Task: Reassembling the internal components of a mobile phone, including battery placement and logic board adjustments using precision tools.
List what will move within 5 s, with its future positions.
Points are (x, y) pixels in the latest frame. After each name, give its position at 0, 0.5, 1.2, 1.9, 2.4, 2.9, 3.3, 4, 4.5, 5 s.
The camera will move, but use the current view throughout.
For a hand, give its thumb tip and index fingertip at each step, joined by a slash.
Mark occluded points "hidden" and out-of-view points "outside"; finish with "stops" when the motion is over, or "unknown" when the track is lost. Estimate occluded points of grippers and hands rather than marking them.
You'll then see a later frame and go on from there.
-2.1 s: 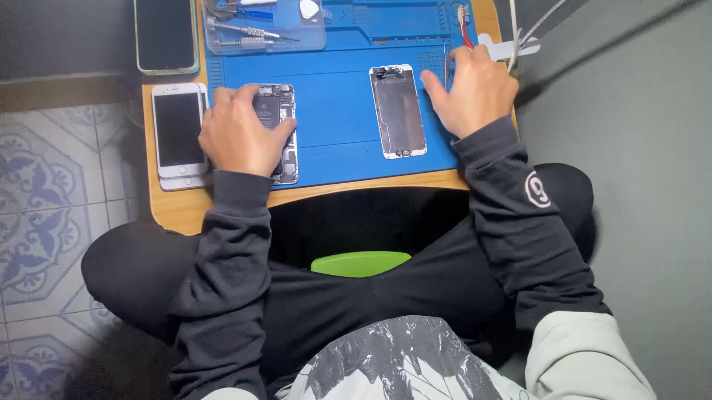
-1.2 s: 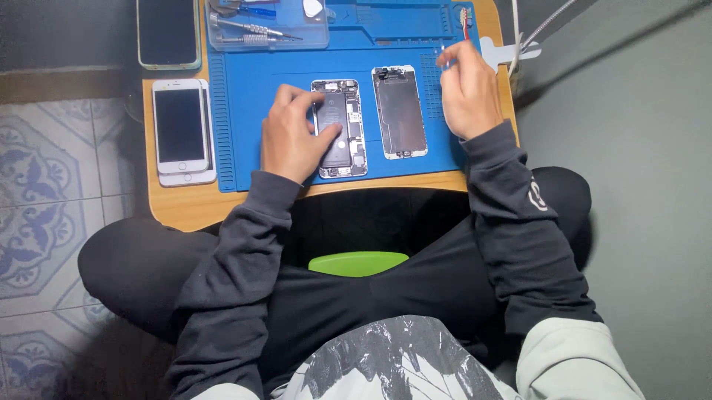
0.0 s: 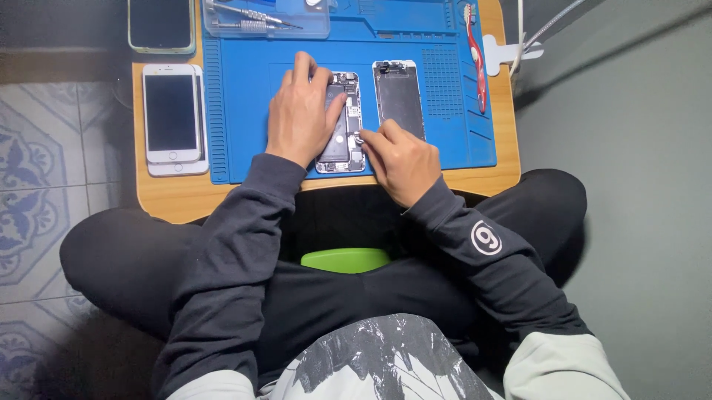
black phone battery: (336, 126) (338, 126) (340, 135) (341, 140) (338, 145) (337, 141) (335, 142) (334, 142) (334, 140) (328, 128)
thin metal pry tool: (360, 136) (362, 135) (459, 59) (454, 61) (453, 58) (453, 74) stops
left hand: (344, 92)/(325, 86) (344, 86)/(325, 84) (350, 97)/(333, 86) (354, 86)/(329, 86) (352, 82)/(325, 94) (346, 94)/(327, 99) (347, 86)/(327, 98) (338, 78)/(323, 93) (336, 75)/(321, 94) (336, 87)/(329, 86)
right hand: (365, 142)/(363, 134) (368, 140)/(367, 134) (452, 62)/(463, 49) (451, 66)/(459, 48) (444, 61)/(455, 46) (343, 184)/(355, 160) (345, 180)/(349, 177) stops

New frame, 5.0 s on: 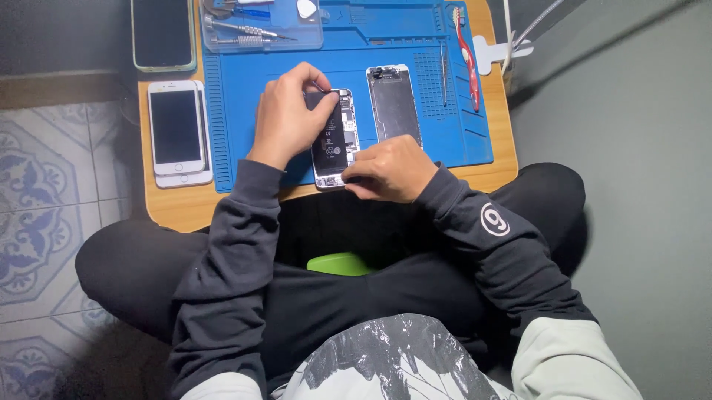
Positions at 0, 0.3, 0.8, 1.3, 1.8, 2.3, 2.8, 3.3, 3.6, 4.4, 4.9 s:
black phone battery: (327, 133) (320, 101) (378, 55) (413, 14) (402, 18) (399, 18) (399, 19) (396, 19) (390, 18) (402, 16) (402, 16)
left hand: (333, 94)/(326, 94) (300, 66)/(306, 51) (332, 82)/(319, 58) (342, 124)/(323, 78) (342, 125)/(324, 81) (343, 124)/(326, 82) (343, 125)/(327, 85) (343, 125)/(327, 87) stops
right hand: (347, 182)/(349, 178) (347, 167)/(359, 167) (405, 52)/(412, 26) (436, 4)/outside (418, 9)/(435, 8) (414, 16)/(419, 3) (414, 6)/outside (412, 9)/(414, 9) (408, 10)/(402, 8) (370, 101)/(418, 79) (367, 118)/(404, 62)

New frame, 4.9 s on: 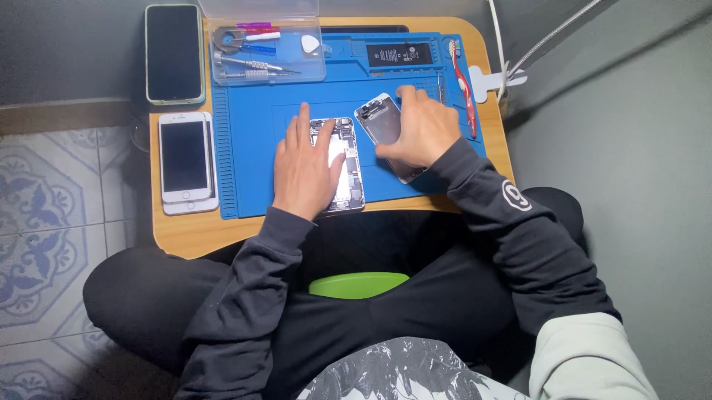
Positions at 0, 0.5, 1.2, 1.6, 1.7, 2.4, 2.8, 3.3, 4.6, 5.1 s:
detached phone screen: (388, 131) (388, 132) (389, 130) (387, 124) (387, 124) (410, 81) (407, 43) (398, 47) stops
right hand: (367, 147)/(402, 95) (371, 155)/(402, 110) (382, 149)/(410, 115) (373, 152)/(406, 110) (374, 152)/(401, 103) (408, 117)/(413, 59) (417, 74)/(403, 12) (409, 75)/(386, 26) (414, 69)/(397, 38) (414, 70)/(398, 34)

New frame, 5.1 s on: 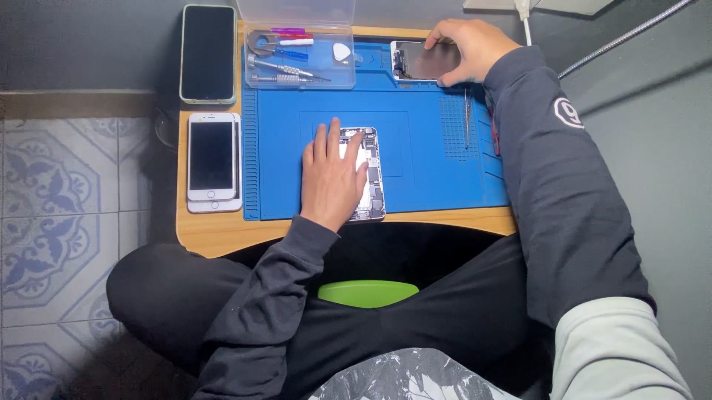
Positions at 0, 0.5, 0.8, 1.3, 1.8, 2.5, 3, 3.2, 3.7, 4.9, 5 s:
open phone chassis: (360, 174) (361, 175) (361, 174) (360, 174) (360, 174) (360, 173) (368, 164) (368, 163) (368, 164) (374, 176) (376, 186)
left hand: (364, 163)/(358, 133) (365, 163)/(359, 134) (366, 162)/(356, 133) (356, 170)/(335, 141) (354, 174)/(339, 143) (346, 227)/(346, 160) (358, 208)/(351, 156) (365, 205)/(357, 160) (372, 202)/(363, 157) (390, 164)/(367, 136) (391, 163)/(371, 129)
right hand: (442, 83)/(429, 47) (439, 83)/(429, 49) (470, 55)/(464, 51) (462, 122)/(475, 122) (470, 119)/(477, 120) (407, 149)/(414, 137) (385, 156)/(383, 123) (386, 153)/(385, 127) (384, 154)/(382, 132) (313, 51)/(312, 53) (303, 53)/(307, 51)

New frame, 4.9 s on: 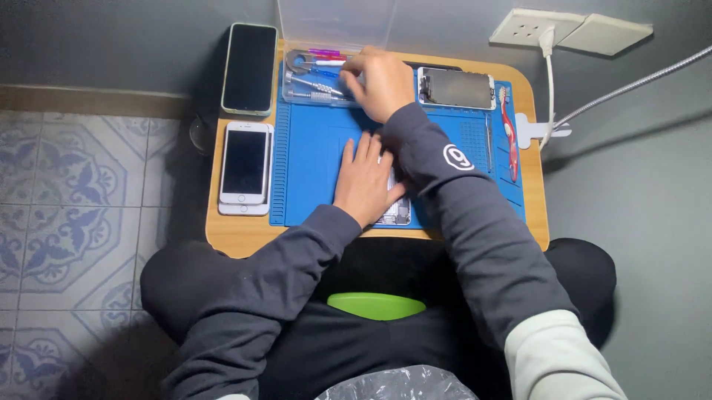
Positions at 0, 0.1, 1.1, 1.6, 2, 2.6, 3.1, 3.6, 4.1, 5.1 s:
small blue screwdriver: (326, 73) (326, 73) (438, 137) (429, 139) (439, 131) (405, 128) (403, 131) (402, 132) (396, 136) (398, 139)
left hand: (409, 181)/(389, 153) (411, 181)/(393, 147) (416, 186)/(405, 146) (417, 189)/(404, 146) (401, 189)/(384, 150) (402, 191)/(382, 148) (403, 192)/(384, 147) (403, 193)/(384, 148) stops
right hand: (346, 71)/(344, 73) (335, 73)/(339, 70) (432, 140)/(443, 123) (421, 146)/(433, 125) (423, 138)/(448, 119) (393, 137)/(413, 118) (391, 139)/(410, 121) (394, 134)/(405, 122) (396, 139)/(399, 128) (395, 140)/(394, 130)

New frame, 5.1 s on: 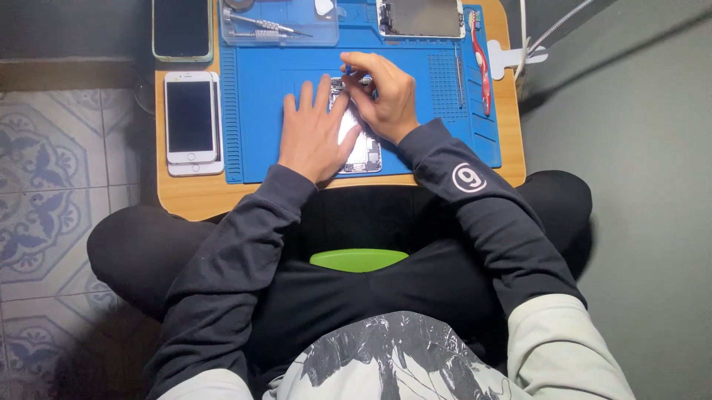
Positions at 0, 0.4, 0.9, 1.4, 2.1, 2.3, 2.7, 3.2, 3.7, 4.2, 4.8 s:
small blue screwdriver: (347, 71) (350, 73) (348, 72) (348, 71) (348, 73) (348, 72) (349, 70) (367, 59) (389, 62) (387, 62) (398, 63)
left hand: (359, 124)/(342, 95) (360, 125)/(343, 93) (363, 128)/(343, 92) (364, 129)/(345, 89) (364, 130)/(344, 91) (364, 130)/(343, 90) (364, 130)/(346, 89) (359, 130)/(344, 94) (361, 106)/(360, 98) (353, 96)/(358, 100) (356, 100)/(357, 101)
right hand: (347, 75)/(343, 61) (346, 73)/(346, 64) (349, 72)/(341, 60) (353, 73)/(341, 54) (345, 73)/(339, 58) (350, 74)/(338, 55) (351, 74)/(341, 51) (361, 66)/(364, 37) (377, 65)/(390, 38) (373, 69)/(386, 43) (391, 54)/(397, 55)

